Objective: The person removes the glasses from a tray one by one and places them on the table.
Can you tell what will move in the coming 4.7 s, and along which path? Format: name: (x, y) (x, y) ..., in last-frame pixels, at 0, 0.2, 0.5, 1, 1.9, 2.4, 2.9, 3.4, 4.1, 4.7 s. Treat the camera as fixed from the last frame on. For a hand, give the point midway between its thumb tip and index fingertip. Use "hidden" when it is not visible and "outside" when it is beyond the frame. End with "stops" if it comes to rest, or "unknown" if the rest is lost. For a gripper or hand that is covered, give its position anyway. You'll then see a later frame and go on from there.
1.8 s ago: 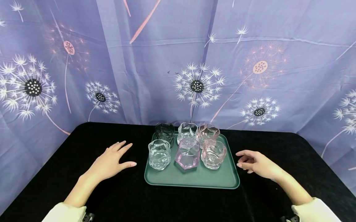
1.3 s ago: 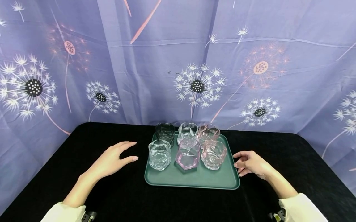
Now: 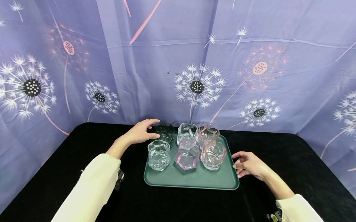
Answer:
dark smoky glass: (165, 134) (165, 134) (164, 134) (164, 134) (163, 133) (156, 128) (133, 125) (112, 128) (104, 131) (104, 130)
left hand: (161, 128) (164, 129) (166, 130) (166, 130) (164, 130) (157, 125) (133, 121) (111, 122) (101, 125) (101, 126)

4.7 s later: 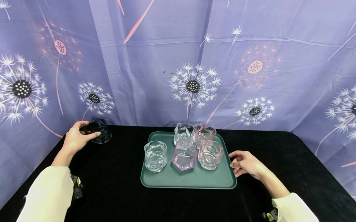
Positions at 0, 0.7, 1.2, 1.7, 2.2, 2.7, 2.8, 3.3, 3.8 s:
left hand: (95, 127) (95, 125) (97, 119) (119, 128) (142, 143) (156, 152) stops

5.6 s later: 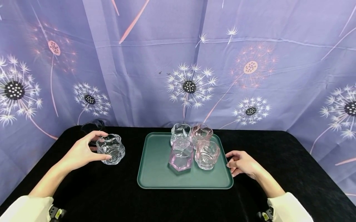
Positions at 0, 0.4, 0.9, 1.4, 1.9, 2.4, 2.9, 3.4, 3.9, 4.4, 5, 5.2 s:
clear twisted glass: (111, 149) (113, 144) (116, 138) (116, 134) stops
left hand: (112, 146) (113, 140) (117, 133) (117, 130) (117, 129) (118, 128) (118, 127) (118, 126) (124, 131) (137, 134) (156, 135) (159, 135)

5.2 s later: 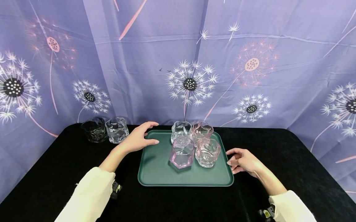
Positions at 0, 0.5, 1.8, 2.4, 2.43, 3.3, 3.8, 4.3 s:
clear twisted glass: (181, 132) (181, 132) (181, 132) (181, 132) (181, 132) (179, 132) (175, 134) (168, 136)
left hand: (160, 133) (162, 132) (175, 125) (181, 127) (181, 127) (180, 128) (177, 129) (170, 131)

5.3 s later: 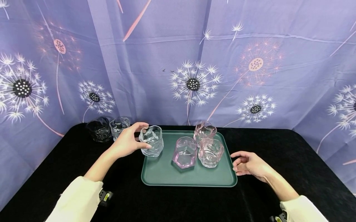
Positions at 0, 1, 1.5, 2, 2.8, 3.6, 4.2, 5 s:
clear twisted glass: (151, 141) (112, 149) (95, 150) (90, 147) stops
left hand: (151, 136) (110, 144) (91, 145) (85, 142) (84, 142) (84, 138) (96, 132) (134, 137)

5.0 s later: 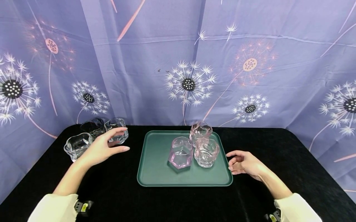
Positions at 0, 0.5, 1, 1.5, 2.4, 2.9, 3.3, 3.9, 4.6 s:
purple hexagonal glass: (181, 152) (181, 152) (181, 152) (181, 152) (182, 153) (177, 150) (161, 141) (133, 145) (107, 152)
left hand: (130, 138) (158, 144) (180, 147) (187, 147) (187, 146) (182, 142) (166, 134) (136, 137) (110, 145)

